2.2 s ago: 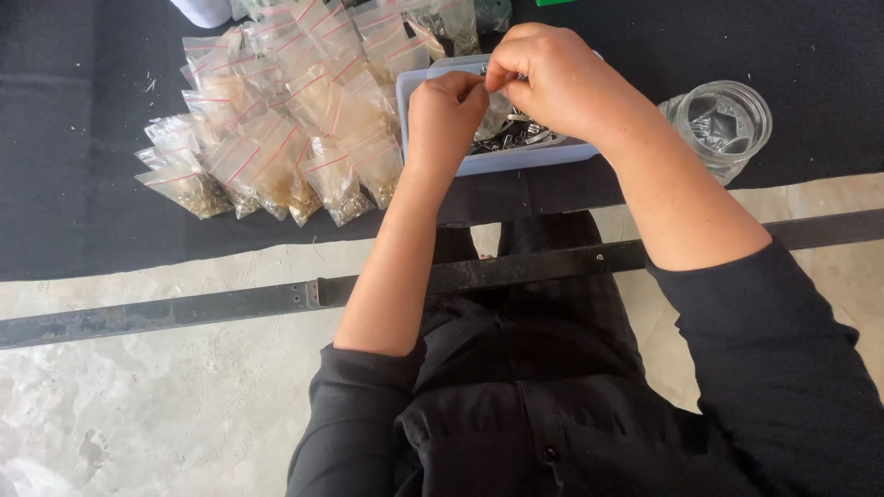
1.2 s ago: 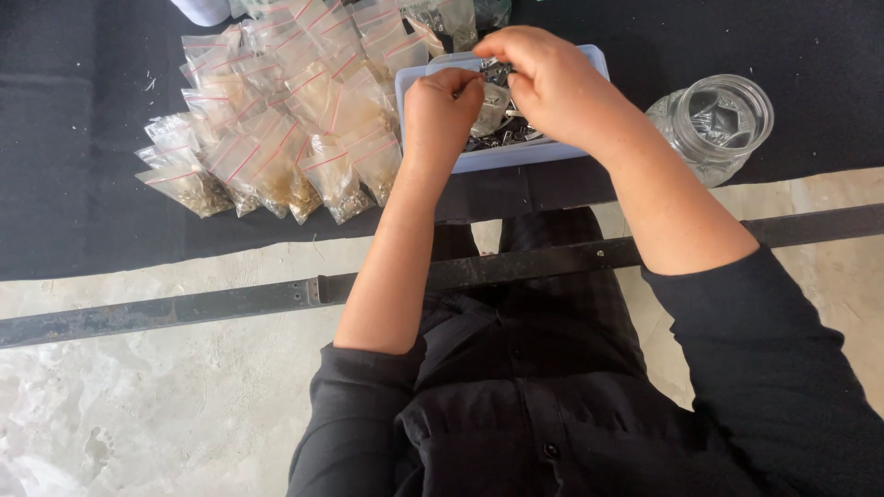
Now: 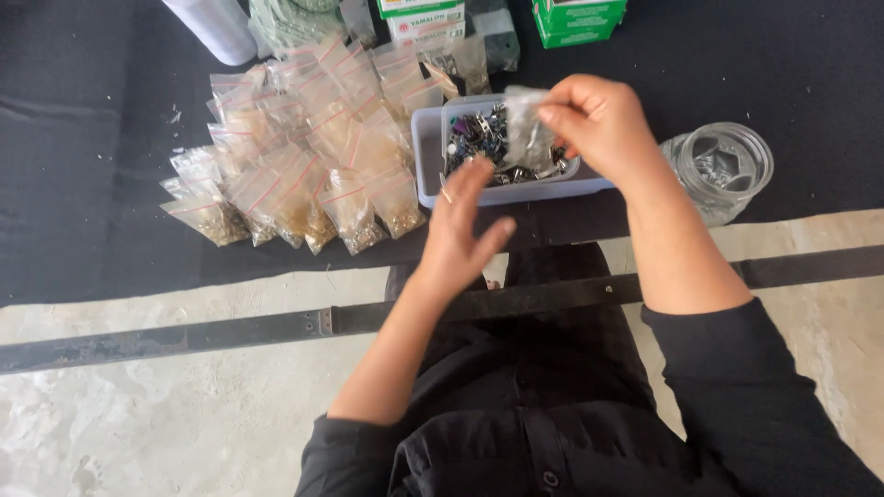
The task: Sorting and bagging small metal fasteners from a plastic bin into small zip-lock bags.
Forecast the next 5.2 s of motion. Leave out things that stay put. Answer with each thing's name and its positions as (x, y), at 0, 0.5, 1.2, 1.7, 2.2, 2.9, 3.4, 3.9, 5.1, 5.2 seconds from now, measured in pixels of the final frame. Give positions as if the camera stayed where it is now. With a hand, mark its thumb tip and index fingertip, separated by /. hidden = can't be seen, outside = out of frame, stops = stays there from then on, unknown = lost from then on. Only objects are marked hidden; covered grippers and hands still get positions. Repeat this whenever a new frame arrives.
small zip-lock bag filled with metal fasteners: (526, 127) (509, 51) (474, 68) (492, 84) stops
small empty clear zip-lock bag: hidden hidden hidden hidden hidden (757, 141) (597, 259) (565, 254) (556, 294) (553, 302)
left hand: (511, 220)/(489, 166) (537, 299)/(541, 249) (534, 298)/(531, 258) (542, 291)/(534, 285) (529, 280)/(524, 269) (525, 277)/(525, 263) (584, 302)/(566, 241) (545, 269)/(548, 278) (550, 291)/(538, 289) (552, 298)/(539, 296)
right hand: (543, 113)/(543, 117) (523, 36)/(522, 40) (501, 66)/(484, 45) (655, 136)/(643, 117) (713, 173)/(692, 159) (753, 135)/(768, 139) (608, 260)/(623, 241) (605, 269)/(590, 263) (574, 307)/(572, 292) (566, 310)/(564, 302)

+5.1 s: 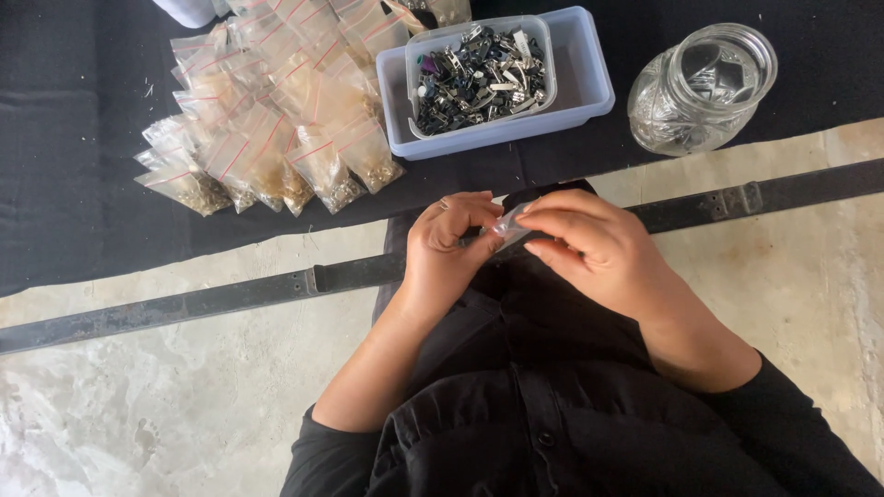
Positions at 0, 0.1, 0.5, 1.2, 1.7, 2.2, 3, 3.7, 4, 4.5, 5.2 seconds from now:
small empty clear zip-lock bag: (510, 226) (509, 236) (505, 248) (491, 302) (497, 270) (487, 246) (485, 255) stops
left hand: (509, 225)/(496, 223) (512, 233)/(498, 231) (514, 259)/(508, 236) (505, 322)/(532, 282) (508, 299)/(530, 258) (486, 254)/(512, 221) (484, 267)/(508, 233) stops
right hand: (525, 237)/(520, 221) (520, 242)/(515, 232) (521, 270)/(508, 254) (504, 332)/(530, 320) (510, 301)/(513, 293) (445, 109)/(437, 108) (509, 37)/(501, 32) (477, 73)/(476, 84) (452, 53)/(450, 56) (450, 65)/(449, 74) (459, 88)/(457, 88)

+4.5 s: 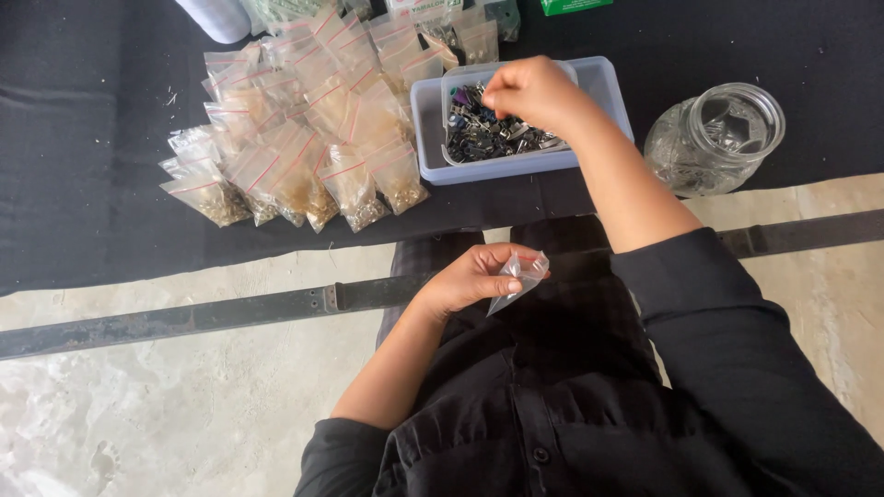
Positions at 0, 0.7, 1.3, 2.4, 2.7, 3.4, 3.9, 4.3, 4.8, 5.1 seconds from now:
right hand: (488, 96)/(486, 104) (493, 118)/(490, 118) (492, 110)/(487, 113) (471, 132)/(471, 135) (469, 129)/(479, 138) (506, 60)/(502, 86) (470, 102)/(467, 103) (525, 71)/(522, 74) (549, 95)/(538, 97) (516, 122)/(497, 129)

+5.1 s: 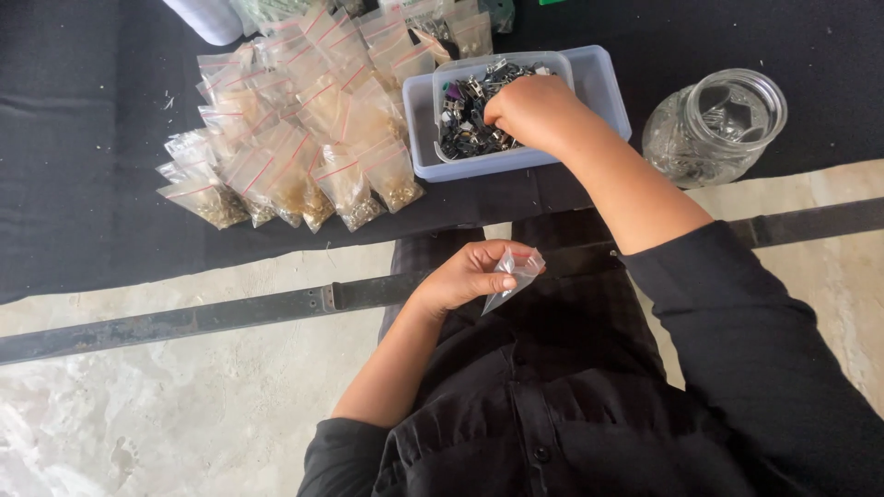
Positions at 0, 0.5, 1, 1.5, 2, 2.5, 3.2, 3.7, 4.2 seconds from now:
handful of small metal fasteners: hidden hidden (544, 112) (535, 116) (526, 120) (540, 108) (486, 117) (501, 83) (554, 95)
right hand: (509, 116)/(490, 124) (501, 119)/(496, 119) (524, 84)/(523, 105) (506, 125)/(498, 122) (508, 108)/(500, 111) (539, 100)/(524, 88) (502, 104)/(484, 109) (500, 91)/(500, 81) (532, 59)/(524, 70)

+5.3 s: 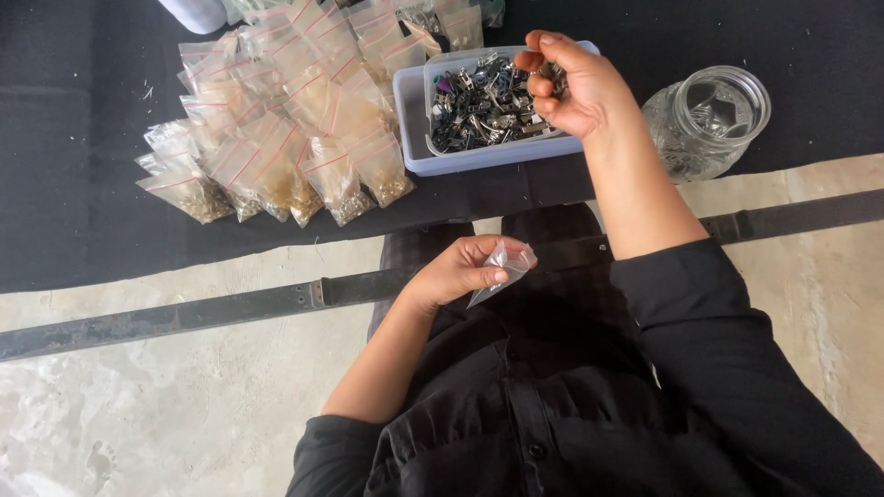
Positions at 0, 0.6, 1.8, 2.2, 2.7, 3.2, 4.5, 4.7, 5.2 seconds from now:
handful of small metal fasteners: (554, 79) hidden hidden (515, 82) (581, 66) hidden (589, 71) (596, 80) (550, 89)
right hand: (536, 45)/(530, 45) (502, 115)/(490, 116) (532, 71)/(521, 66) (511, 81)/(501, 79) (589, 12)/(561, 37) (523, 58)/(516, 62) (575, 49)/(573, 48) (577, 30)/(580, 69) (573, 89)/(557, 98)

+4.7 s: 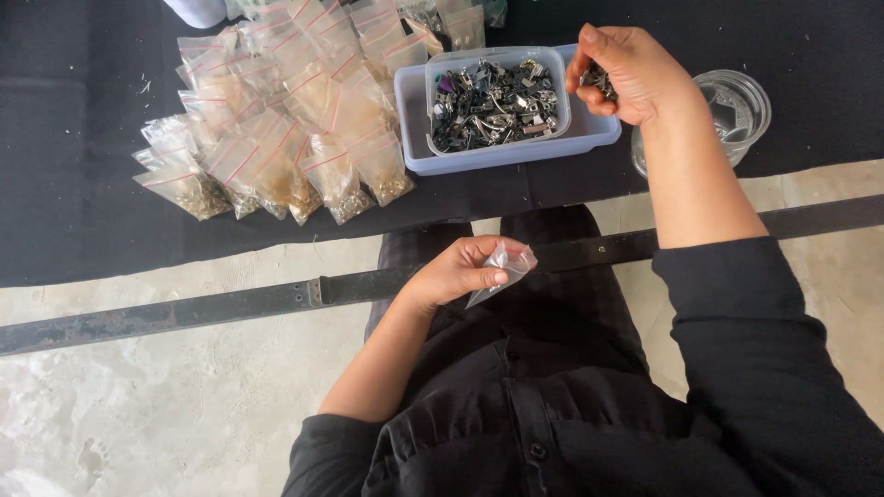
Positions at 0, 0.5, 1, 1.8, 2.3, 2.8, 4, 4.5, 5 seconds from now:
handful of small metal fasteners: (598, 83) (552, 92) (515, 99) hidden hidden (570, 83) (540, 77) (526, 90) (553, 88)
right hand: (581, 33)/(582, 72) (575, 91)/(558, 100) (529, 110)/(520, 112) (538, 96)/(527, 103) (581, 104)/(567, 115) (548, 61)/(540, 65) (529, 89)/(522, 94) (517, 104)/(514, 110) (532, 59)/(536, 68)

